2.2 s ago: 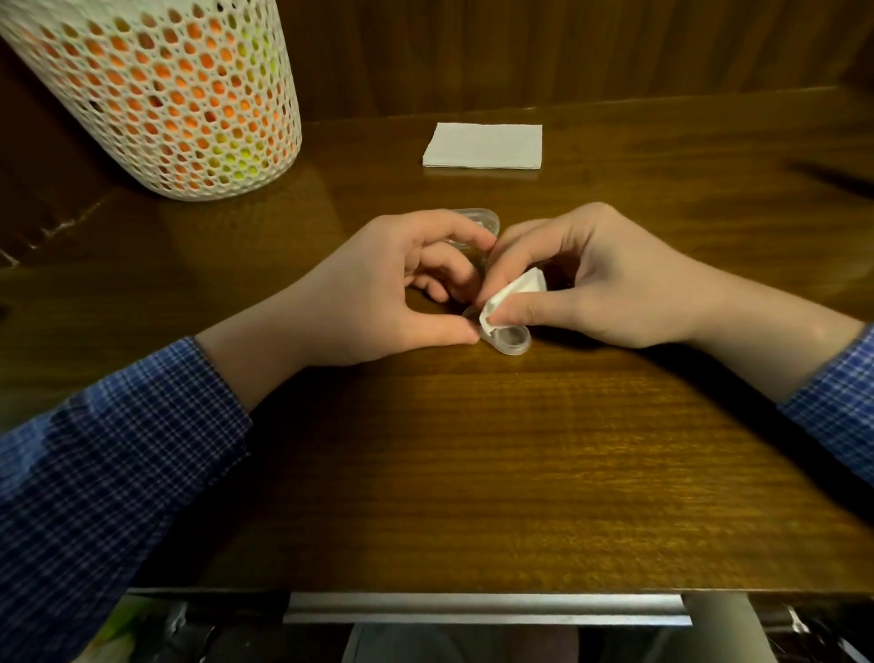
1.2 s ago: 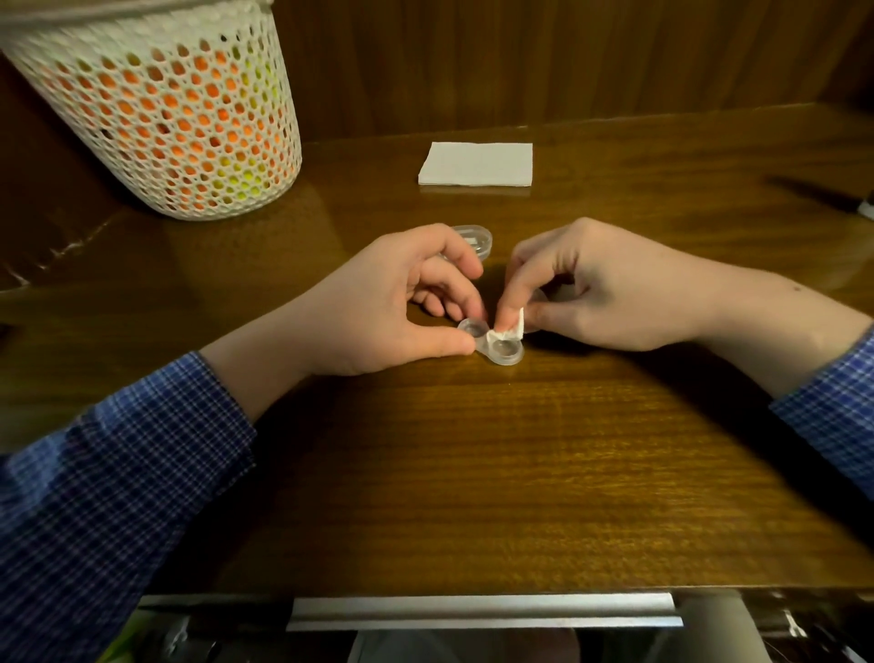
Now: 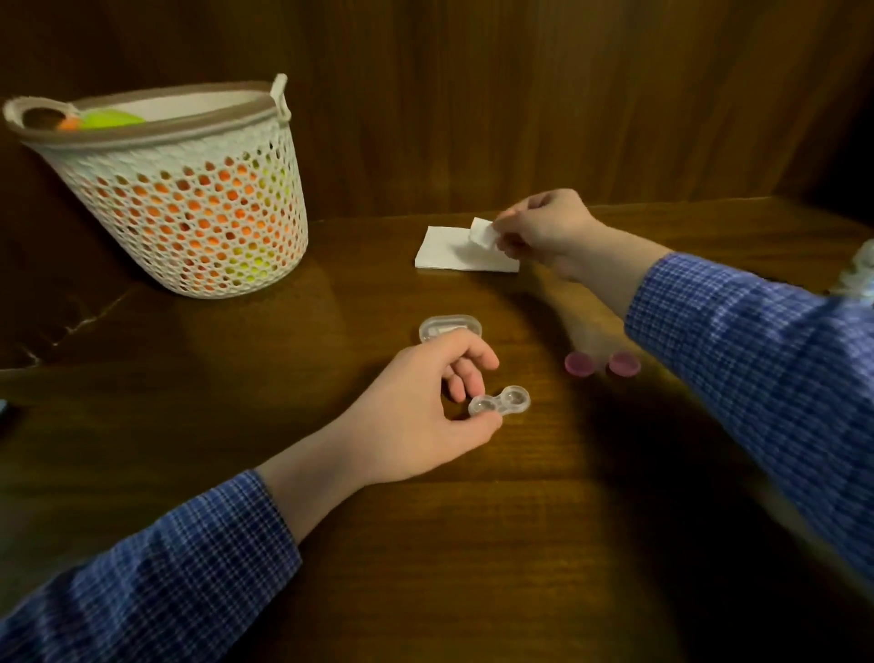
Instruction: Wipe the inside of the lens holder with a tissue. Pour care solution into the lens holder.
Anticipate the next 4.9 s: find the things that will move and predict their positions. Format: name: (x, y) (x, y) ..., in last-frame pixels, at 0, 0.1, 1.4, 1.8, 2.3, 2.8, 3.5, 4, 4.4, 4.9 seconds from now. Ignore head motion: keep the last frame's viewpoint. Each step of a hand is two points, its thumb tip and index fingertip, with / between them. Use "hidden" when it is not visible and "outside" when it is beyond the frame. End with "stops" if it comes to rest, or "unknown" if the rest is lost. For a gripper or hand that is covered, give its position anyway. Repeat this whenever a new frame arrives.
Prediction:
clear two-well contact lens holder: (500, 403) (499, 401) hidden (521, 406) (521, 406) (521, 406) (521, 406) (521, 406) (521, 406) (496, 436)
white flip-cap care solution bottle: (860, 273) (860, 273) (855, 262) (701, 256) (498, 390) (508, 415) (516, 355) (552, 291) (635, 301) (594, 343)
left hand: (498, 418)/(502, 366) (497, 413)/(499, 362) (574, 374)/(601, 349) (551, 309)/(565, 284) (454, 294)/(499, 299) (457, 311)/(504, 332) (410, 253)/(465, 286) (501, 336)/(524, 329) (524, 421)/(530, 357) (493, 452)/(507, 388)
right hand: (495, 228)/(498, 226) (496, 233)/(501, 229) (826, 264)/outside (651, 260)/(672, 234) (459, 315)/(438, 359) (461, 329)/(459, 413) (504, 333)/(479, 346) (562, 272)/(520, 271) (634, 275)/(594, 307) (590, 306)/(574, 321)

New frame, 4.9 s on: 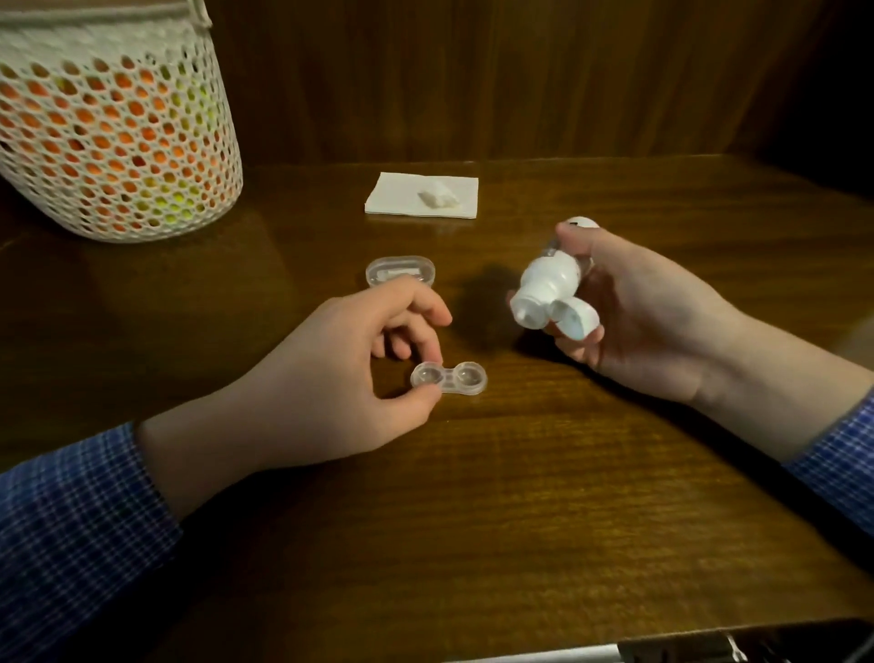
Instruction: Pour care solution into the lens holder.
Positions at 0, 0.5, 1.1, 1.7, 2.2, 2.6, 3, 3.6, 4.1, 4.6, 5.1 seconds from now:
clear two-well contact lens holder: (449, 377) (420, 377) (425, 374) (426, 375) (426, 374) (426, 370) (427, 367) (427, 367) (427, 366) (428, 359) (428, 359)
white flip-cap care solution bottle: (553, 275) (468, 274) (468, 279) (471, 283) (472, 282) (473, 279) (476, 275) stops
left hand: (445, 392)/(460, 322) (418, 397)/(433, 319) (422, 393)/(433, 317) (419, 392)/(433, 316) (417, 389)/(433, 316) (416, 386)/(433, 314) (421, 382)/(431, 313) (420, 378)/(429, 309) stops
right hand: (549, 230)/(532, 255) (438, 250)/(445, 291) (444, 265)/(446, 293) (450, 272)/(446, 296) (452, 272)/(449, 297) (451, 268)/(449, 293) (455, 261)/(455, 286) (456, 259)/(454, 284) stops

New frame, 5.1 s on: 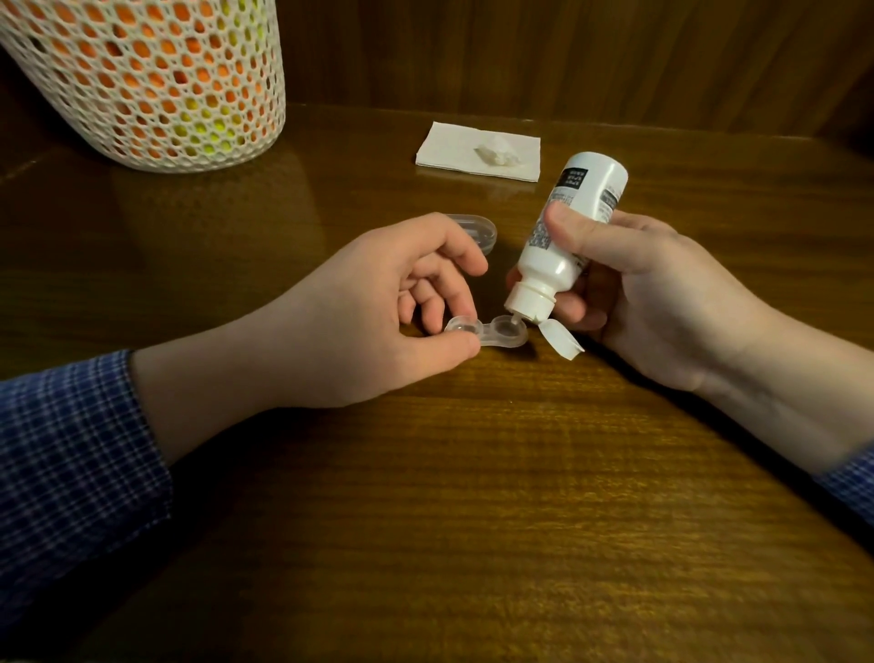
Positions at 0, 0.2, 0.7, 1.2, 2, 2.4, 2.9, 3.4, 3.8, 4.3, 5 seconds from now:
white flip-cap care solution bottle: (565, 236) (566, 237) (572, 231) (566, 236) (569, 235) (568, 235) (568, 236) (567, 237) (566, 236) (567, 236) (588, 228)
right hand: (542, 216)/(531, 243) (542, 216)/(531, 243) (553, 197)/(537, 244) (544, 215)/(536, 239) (546, 211)/(536, 236) (546, 213)/(532, 237) (543, 213)/(533, 238) (541, 216)/(535, 244) (545, 214)/(533, 245) (544, 213)/(533, 241) (572, 184)/(556, 222)

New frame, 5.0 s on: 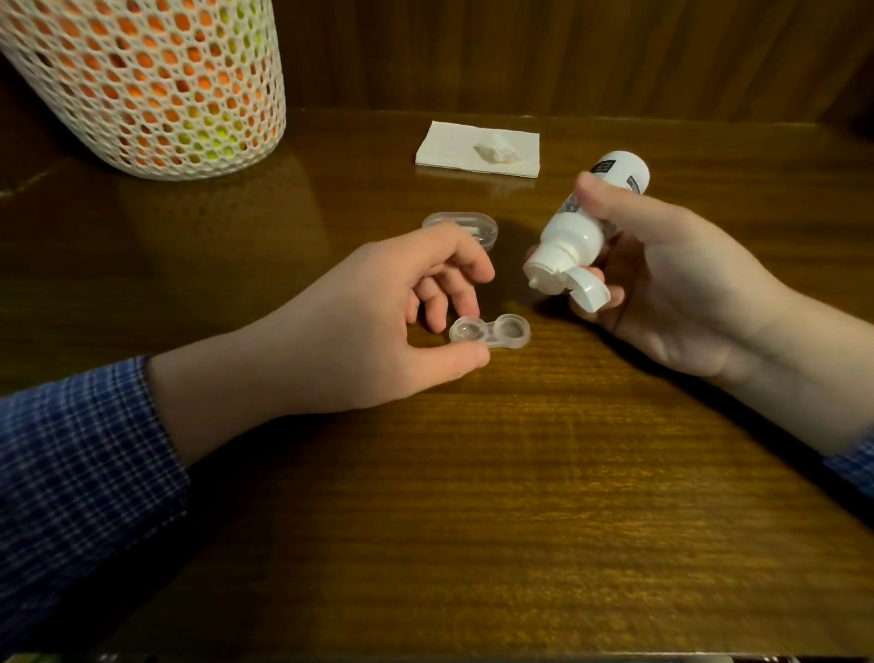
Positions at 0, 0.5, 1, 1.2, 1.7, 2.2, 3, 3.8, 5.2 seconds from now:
clear two-well contact lens holder: (490, 332) (507, 343) (528, 331) (524, 330) (516, 326) stops
white flip-cap care solution bottle: (587, 221) (603, 218) (604, 217) (602, 222) (592, 226) (589, 230) (589, 230) (591, 229) (599, 230)
left hand: (489, 357)/(499, 281) (483, 382)/(520, 277) (506, 350)/(546, 266) (515, 349)/(524, 233) (509, 340)/(523, 242) (508, 339)/(520, 250) stops
right hand: (570, 178)/(556, 216) (591, 172)/(580, 207) (592, 171)/(581, 206) (588, 180)/(579, 209) (559, 207)/(555, 234) (562, 211)/(555, 230) (559, 211)/(556, 229) (559, 208)/(554, 229) (566, 201)/(564, 223)

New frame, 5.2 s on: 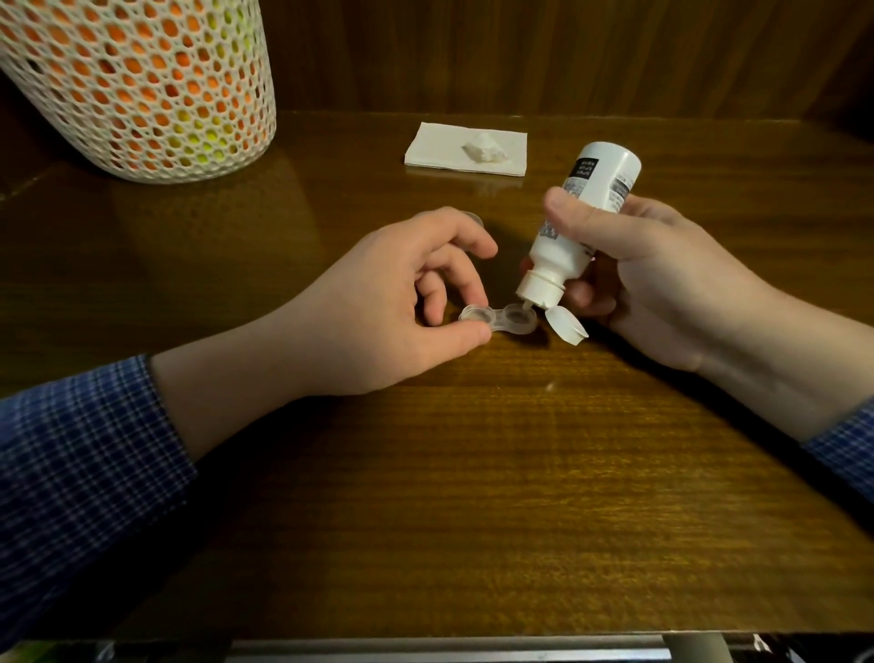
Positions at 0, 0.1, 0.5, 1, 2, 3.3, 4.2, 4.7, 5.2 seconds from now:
white flip-cap care solution bottle: (578, 224) (577, 223) (580, 222) (579, 222) (580, 221) (592, 219) (579, 224) (579, 222) (625, 171)
right hand: (545, 196)/(544, 218) (544, 197)/(544, 220) (546, 193)/(549, 219) (545, 193)/(548, 218) (547, 187)/(549, 221) (566, 166)/(564, 210) (541, 197)/(544, 220) (544, 191)/(546, 226) (651, 99)/(568, 165)

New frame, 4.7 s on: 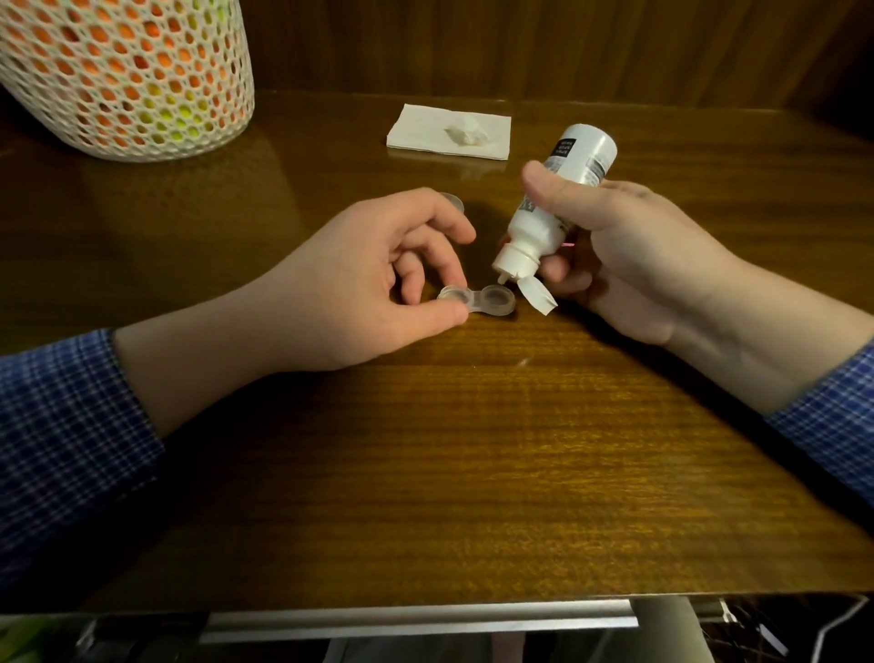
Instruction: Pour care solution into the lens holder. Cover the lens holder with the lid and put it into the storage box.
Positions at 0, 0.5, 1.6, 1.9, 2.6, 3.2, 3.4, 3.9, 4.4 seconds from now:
white flip-cap care solution bottle: (554, 201) (600, 149) (547, 174) (572, 129) (591, 159) (694, 131) outside outside outside
left hand: (466, 312)/(478, 239) (465, 321)/(483, 235) (449, 65)/(464, 74) (485, 73)/(516, 33) (481, 110)/(513, 51) (694, 42)/outside (868, 106)/(863, 55) outside/(850, 272) (783, 187)/(777, 180)
right hand: (521, 171)/(524, 206) (625, 76)/(546, 145) (563, 124)/(483, 159) (575, 126)/(543, 145) (569, 157)/(555, 143) (651, 165)/(659, 106) (805, 158)/(865, 114) outside (836, 170)/outside

